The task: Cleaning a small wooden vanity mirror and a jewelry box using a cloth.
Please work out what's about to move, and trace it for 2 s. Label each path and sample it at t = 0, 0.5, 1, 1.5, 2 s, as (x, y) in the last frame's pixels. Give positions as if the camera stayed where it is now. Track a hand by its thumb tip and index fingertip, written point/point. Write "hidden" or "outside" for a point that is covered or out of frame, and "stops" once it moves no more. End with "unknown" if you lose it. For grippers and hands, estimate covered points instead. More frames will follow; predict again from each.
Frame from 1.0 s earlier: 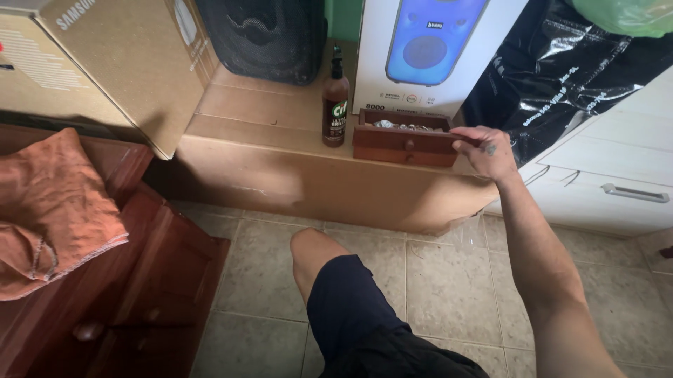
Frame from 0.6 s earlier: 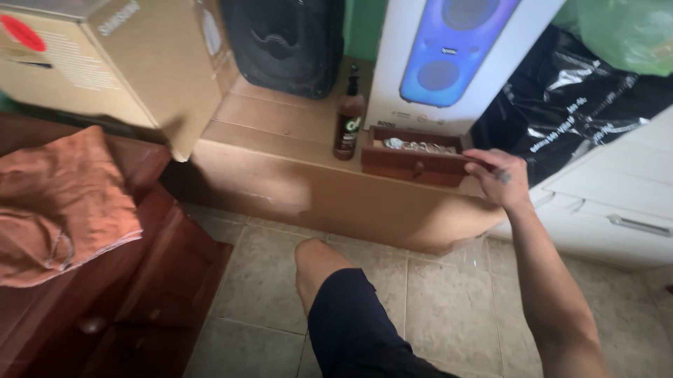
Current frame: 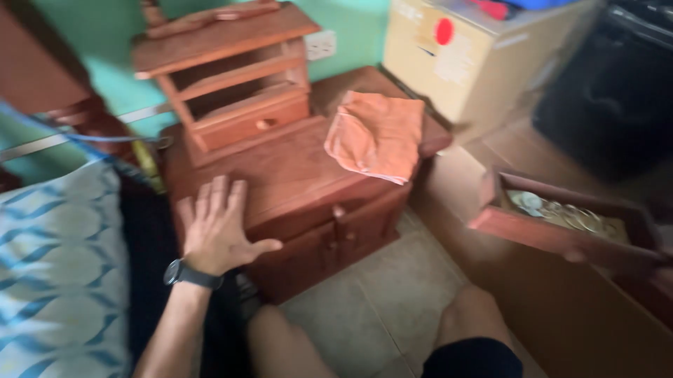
small wooden drawer with jewelry: (568, 223) (307, 135) (232, 103) (235, 114) (230, 112)
left hand: (270, 244)/(224, 178) (239, 196)/(211, 148) (187, 138)/(167, 129) (198, 152)/(176, 145) (196, 150)/(171, 151)
right hand: (575, 224)/(576, 212) (371, 138)/(367, 123) (297, 108)/(291, 93) (297, 109)/(292, 94) (295, 104)/(293, 86)

